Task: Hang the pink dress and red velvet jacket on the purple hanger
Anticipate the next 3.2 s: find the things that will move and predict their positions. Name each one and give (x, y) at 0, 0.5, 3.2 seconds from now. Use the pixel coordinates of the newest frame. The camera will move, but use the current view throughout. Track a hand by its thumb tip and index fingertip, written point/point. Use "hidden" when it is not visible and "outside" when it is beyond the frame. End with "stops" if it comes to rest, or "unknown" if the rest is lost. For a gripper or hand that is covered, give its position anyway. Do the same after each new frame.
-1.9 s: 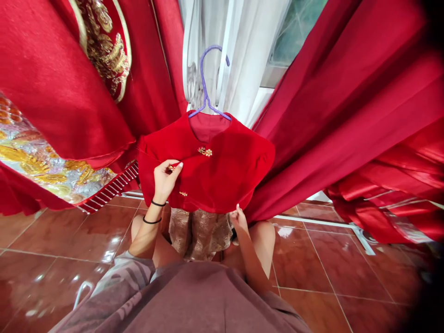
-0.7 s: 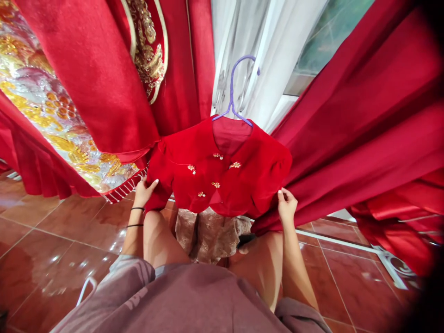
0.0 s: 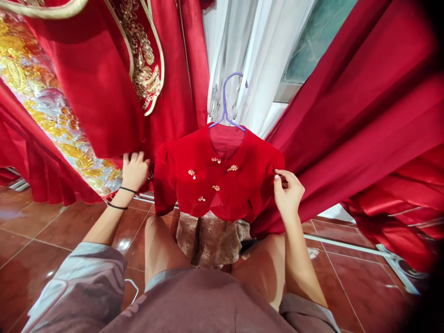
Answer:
red velvet jacket: (218, 174) (219, 175) (264, 267)
pink brocade dress: (211, 239) (211, 239) (212, 205)
left hand: (150, 166)/(155, 164) (186, 208)/(181, 207) (167, 146)/(164, 147)
right hand: (278, 177)/(273, 172) (250, 177)/(282, 159) (270, 152)/(266, 149)

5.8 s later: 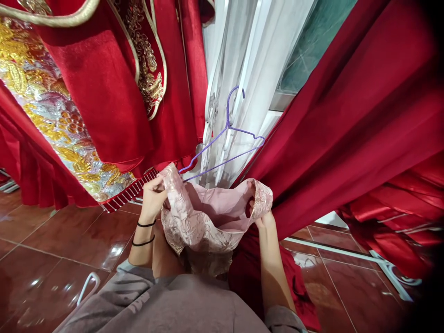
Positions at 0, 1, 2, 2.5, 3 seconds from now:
red velvet jacket: (253, 273) (253, 273) (253, 273) (253, 273) (276, 278)
pink brocade dress: (208, 231) (219, 205) (209, 210) (210, 206) (214, 202)
left hand: (175, 186)/(171, 183) (170, 163)/(166, 163) (174, 145)/(174, 144) (173, 150)/(172, 141) (180, 168)/(175, 156)
right hand: (252, 194)/(253, 183) (277, 150)/(276, 147) (267, 159)/(262, 163) (316, 224)/(317, 220) (301, 265)/(299, 261)

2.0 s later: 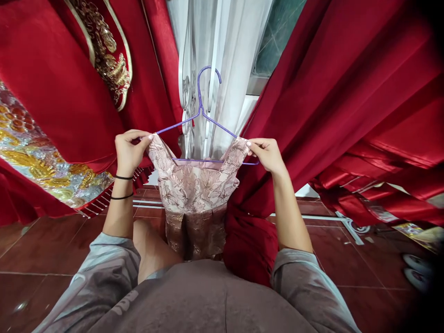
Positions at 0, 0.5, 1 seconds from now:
red velvet jacket: (250, 247) (250, 247) (262, 248)
pink brocade dress: (196, 199) (198, 195) (200, 190)
left hand: (151, 137)/(151, 136) (152, 143)/(150, 134) (161, 160)/(154, 148)
right hand: (246, 142)/(242, 147) (293, 196)/(294, 193) (283, 234)/(281, 230)

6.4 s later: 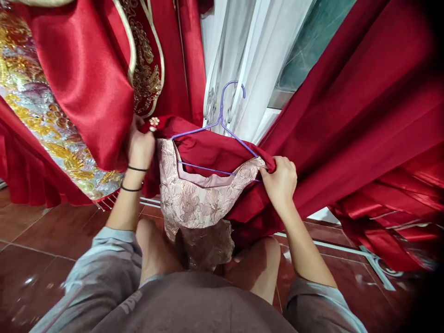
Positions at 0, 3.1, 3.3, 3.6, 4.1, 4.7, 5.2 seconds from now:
red velvet jacket: (208, 153) (195, 180) (197, 176) (199, 178) (211, 176) (216, 184) (212, 173)
left hand: (156, 130)/(152, 129) (140, 176)/(147, 171) (156, 169)/(156, 157) (170, 171)/(157, 163) (185, 170)/(160, 154) (202, 156)/(199, 144) (221, 182)/(216, 168)
right hand: (263, 166)/(265, 162) (195, 229)/(194, 231) (211, 200)/(212, 192) (208, 175)/(212, 164) (234, 181)/(248, 175) (191, 209)/(194, 195) (258, 202)/(261, 198)

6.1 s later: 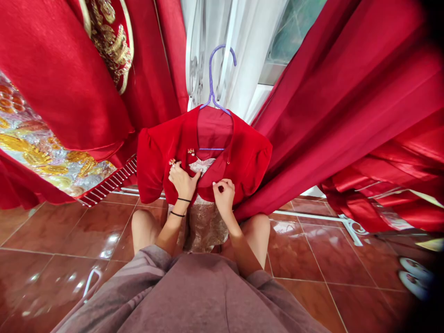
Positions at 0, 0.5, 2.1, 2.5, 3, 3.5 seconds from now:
red velvet jacket: (203, 157) (206, 161) (205, 163) (205, 163) (195, 162) (201, 161)
left hand: (198, 170)/(180, 163) (208, 177)/(209, 183) (186, 160)/(188, 153) (197, 132)/(202, 124) (171, 122)/(171, 125) (184, 146)/(189, 139)
right hand: (216, 182)/(217, 187) (235, 192)/(235, 192) unknown

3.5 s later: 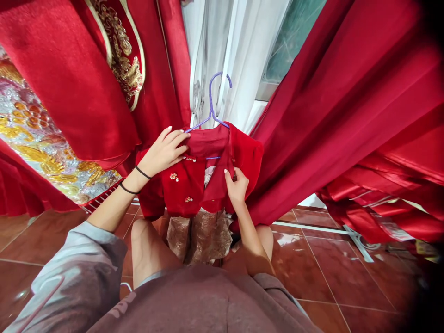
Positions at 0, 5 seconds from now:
red velvet jacket: (201, 171) (254, 247)
pink brocade dress: (200, 233) (204, 208)
left hand: (185, 157)/(190, 150) (160, 186)/(159, 193)
right hand: (226, 171)/(226, 170) (252, 161)/(248, 158)

